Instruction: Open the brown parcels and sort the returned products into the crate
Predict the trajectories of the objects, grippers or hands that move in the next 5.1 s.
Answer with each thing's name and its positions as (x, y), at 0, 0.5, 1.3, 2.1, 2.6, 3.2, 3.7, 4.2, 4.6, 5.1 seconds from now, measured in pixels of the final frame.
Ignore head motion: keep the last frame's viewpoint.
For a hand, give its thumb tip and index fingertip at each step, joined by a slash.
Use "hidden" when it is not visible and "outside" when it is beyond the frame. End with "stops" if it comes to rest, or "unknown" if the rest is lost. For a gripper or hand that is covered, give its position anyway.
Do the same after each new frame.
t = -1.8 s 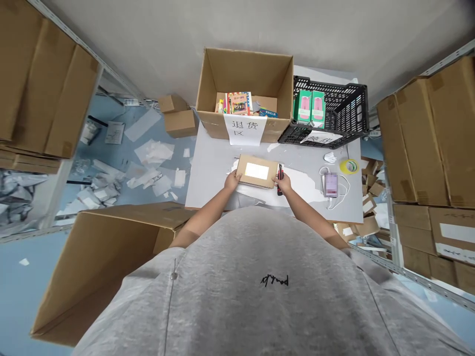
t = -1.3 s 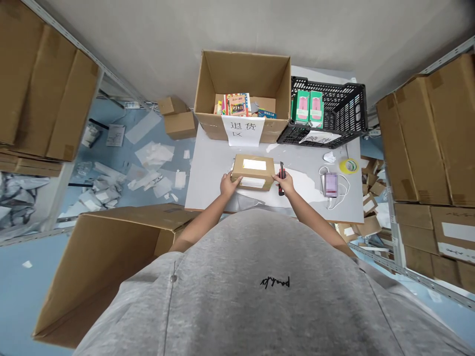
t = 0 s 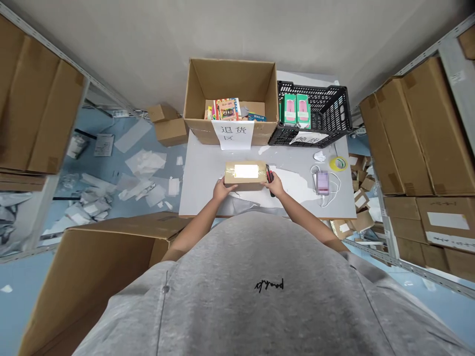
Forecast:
red and black utility knife: (270, 180) (270, 183) (273, 177) (265, 175) (272, 173) (266, 169) (275, 176) (272, 174) (245, 179) (238, 177)
left hand: (237, 185)/(230, 178) (231, 179)/(230, 178) (231, 176)/(228, 180) (242, 188)/(227, 169) (244, 171)/(236, 161) (246, 186)/(235, 170) (236, 171)/(226, 169) (236, 177)/(222, 172) (234, 181)/(227, 181) (236, 182)/(226, 181)
right hand: (260, 183)/(266, 176) (262, 182)/(267, 179) (265, 173)/(270, 174) (258, 179)/(261, 175) (265, 169)/(267, 167) (259, 161)/(261, 164) (263, 172)/(270, 174) (266, 172)/(268, 172) (242, 180)/(239, 177) (235, 180)/(232, 175)

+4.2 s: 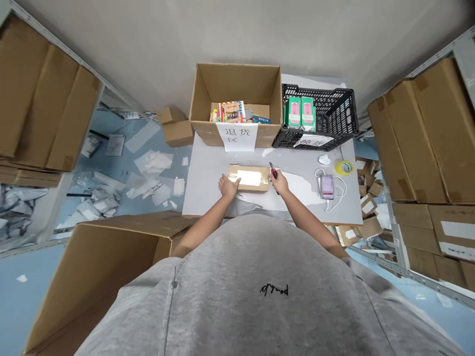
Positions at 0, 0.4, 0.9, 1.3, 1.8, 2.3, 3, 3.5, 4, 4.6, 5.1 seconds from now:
red and black utility knife: (275, 176) (248, 180) (241, 179) (242, 179) (257, 179) (247, 179) (242, 179) (253, 178) (279, 182) (276, 184) (274, 182)
left hand: (239, 179)/(226, 173) (237, 183)/(230, 182) (239, 183)/(229, 182) (239, 183)/(229, 182) (238, 182)/(229, 182) (239, 182)/(229, 182) (238, 183)/(228, 182) (238, 183)/(229, 183) (238, 183)/(229, 183) (254, 184)/(254, 169) (256, 180)/(248, 170)
right hand: (269, 174)/(271, 174) (244, 182)/(242, 179) (238, 181)/(235, 177) (240, 182)/(237, 177) (261, 183)/(253, 177) (246, 181)/(242, 176) (243, 183)/(239, 178) (255, 184)/(250, 179) (278, 187)/(272, 180) (271, 185)/(273, 184) unknown

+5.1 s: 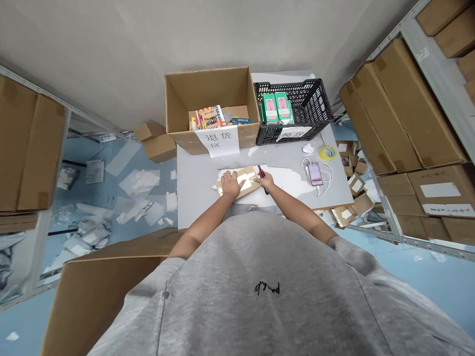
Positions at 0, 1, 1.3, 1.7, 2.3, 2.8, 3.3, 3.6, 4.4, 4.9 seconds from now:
red and black utility knife: (264, 179) (261, 176) (264, 187) (257, 187) (254, 186) (257, 187) (264, 177) (264, 179) (270, 184) (270, 193)
left hand: (246, 180)/(237, 172) (246, 178)/(246, 168) (252, 177)/(249, 166) (251, 177)/(249, 167) (252, 176)/(249, 167) (252, 175)/(248, 167) (255, 180)/(254, 168) (256, 187)/(251, 174) (261, 192)/(254, 181) (261, 194)/(255, 184)

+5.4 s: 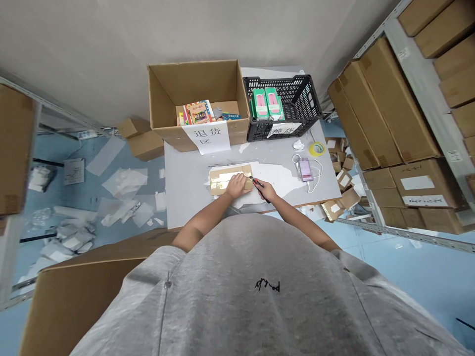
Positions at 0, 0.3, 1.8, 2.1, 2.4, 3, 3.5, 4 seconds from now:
red and black utility knife: (260, 189) (262, 191) (255, 170) (251, 181) (251, 171) stops
left hand: (252, 190)/(247, 182) (251, 190)/(248, 177) (224, 172)/(206, 166) (228, 177)/(220, 165) (231, 179)/(221, 170) (230, 175)/(219, 172) (231, 175)/(219, 174) (237, 177)/(232, 164)
right hand: (257, 186)/(255, 181) (258, 188)/(255, 186) (243, 176)/(255, 166) (239, 186)/(249, 175) (239, 178)/(249, 166) stops

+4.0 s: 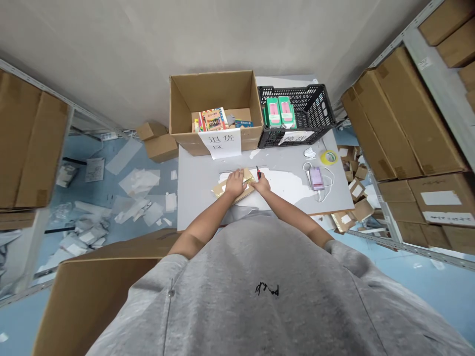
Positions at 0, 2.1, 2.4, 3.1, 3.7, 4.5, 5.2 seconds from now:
red and black utility knife: (259, 176) (251, 184) (253, 185) (264, 174) (263, 177) (262, 172) (269, 187)
left hand: (247, 183)/(243, 170) (246, 174)/(242, 169) (245, 172)/(244, 171) (254, 179)/(253, 169) (254, 188)/(252, 178) (259, 192)/(252, 180) (260, 191)/(254, 181)
right hand: (250, 184)/(258, 175) (247, 176)/(248, 179) (250, 177)/(250, 181) (253, 176)/(260, 173) (254, 176)/(259, 176) (252, 177)/(259, 173) (264, 185)/(263, 177)

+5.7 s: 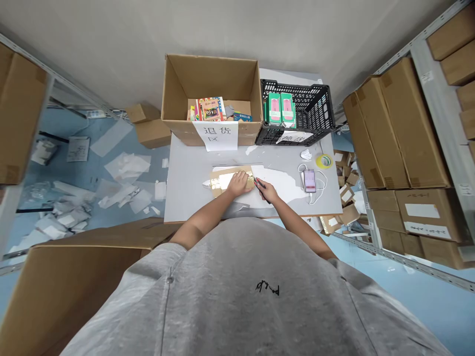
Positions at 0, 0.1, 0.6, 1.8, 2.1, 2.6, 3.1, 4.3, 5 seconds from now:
small brown taped parcel: (232, 181) (232, 181) (230, 182) (232, 186) (234, 185) (239, 175) (237, 168) stops
red and black utility knife: (261, 189) (260, 188) (251, 169) (258, 180) (258, 184) (262, 168) (239, 169) (257, 168) (274, 167)
left hand: (253, 188)/(250, 179) (252, 189)/(249, 178) (241, 191)/(241, 181) (225, 175)/(218, 174) (224, 173)/(217, 177) (220, 165)/(220, 167) (231, 171)/(218, 170) stops
right hand: (257, 187)/(257, 181) (258, 185)/(257, 179) (247, 175)/(250, 168) (252, 186)/(254, 180) (252, 195)/(256, 186) (254, 170)/(259, 171) (238, 172)/(234, 164) (258, 171)/(252, 166) (269, 171)/(271, 167)

